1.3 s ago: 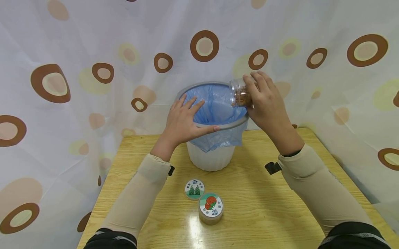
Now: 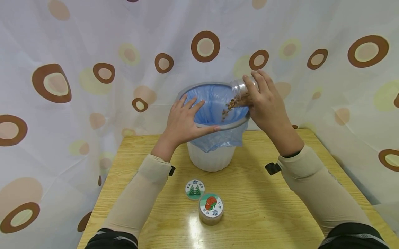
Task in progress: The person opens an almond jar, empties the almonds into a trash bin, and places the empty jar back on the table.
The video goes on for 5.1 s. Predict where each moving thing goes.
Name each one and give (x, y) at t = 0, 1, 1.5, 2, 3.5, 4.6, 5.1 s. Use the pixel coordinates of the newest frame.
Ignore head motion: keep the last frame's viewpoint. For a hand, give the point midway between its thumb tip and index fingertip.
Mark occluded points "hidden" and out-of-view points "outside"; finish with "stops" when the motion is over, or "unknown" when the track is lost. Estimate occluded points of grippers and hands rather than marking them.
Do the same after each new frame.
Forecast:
clear plastic jar: (244, 93) (243, 94) (240, 94) (241, 93) (254, 91) (273, 107) (274, 117)
right hand: (252, 88) (252, 87) (250, 87) (249, 88) (260, 89) (277, 106) (277, 117)

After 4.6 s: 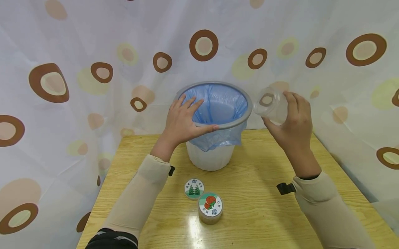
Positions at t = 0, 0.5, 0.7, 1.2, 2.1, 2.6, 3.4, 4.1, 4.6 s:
clear plastic jar: (272, 106) (273, 116) (273, 120) (275, 127) (276, 136) (274, 144) (266, 158) (263, 166) (261, 170)
right hand: (276, 105) (275, 116) (276, 121) (278, 128) (278, 136) (275, 144) (267, 157) (264, 162) (262, 167)

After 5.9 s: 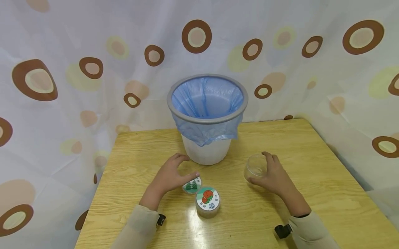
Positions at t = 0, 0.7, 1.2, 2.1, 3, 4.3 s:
left hand: (200, 166) (211, 174) (216, 182) (218, 188) (220, 192) (220, 200)
right hand: (257, 164) (250, 167) (241, 173) (229, 186) (222, 195) (213, 201)

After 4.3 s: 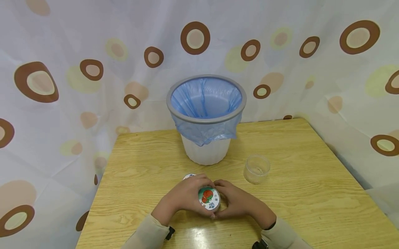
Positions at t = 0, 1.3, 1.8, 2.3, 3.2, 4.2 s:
clear plastic jar of almonds: (211, 204) (212, 204) (212, 204) (212, 205) (213, 204) (217, 188)
jar lid with red fruit label: (209, 198) (209, 198) (209, 198) (209, 198) (210, 198) (209, 184)
left hand: (219, 199) (220, 200) (220, 200) (220, 201) (219, 199) (222, 185)
right hand: (213, 200) (212, 201) (212, 201) (212, 201) (213, 201) (215, 186)

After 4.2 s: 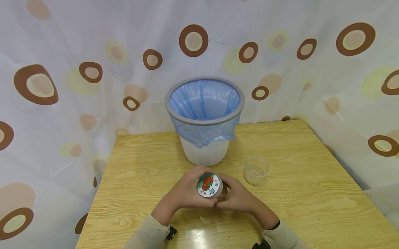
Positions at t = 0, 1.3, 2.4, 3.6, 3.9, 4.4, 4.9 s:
clear plastic jar of almonds: (216, 190) (221, 182) stops
jar lid with red fruit label: (208, 185) (212, 178) stops
left hand: (221, 186) (222, 178) stops
right hand: (214, 187) (219, 179) stops

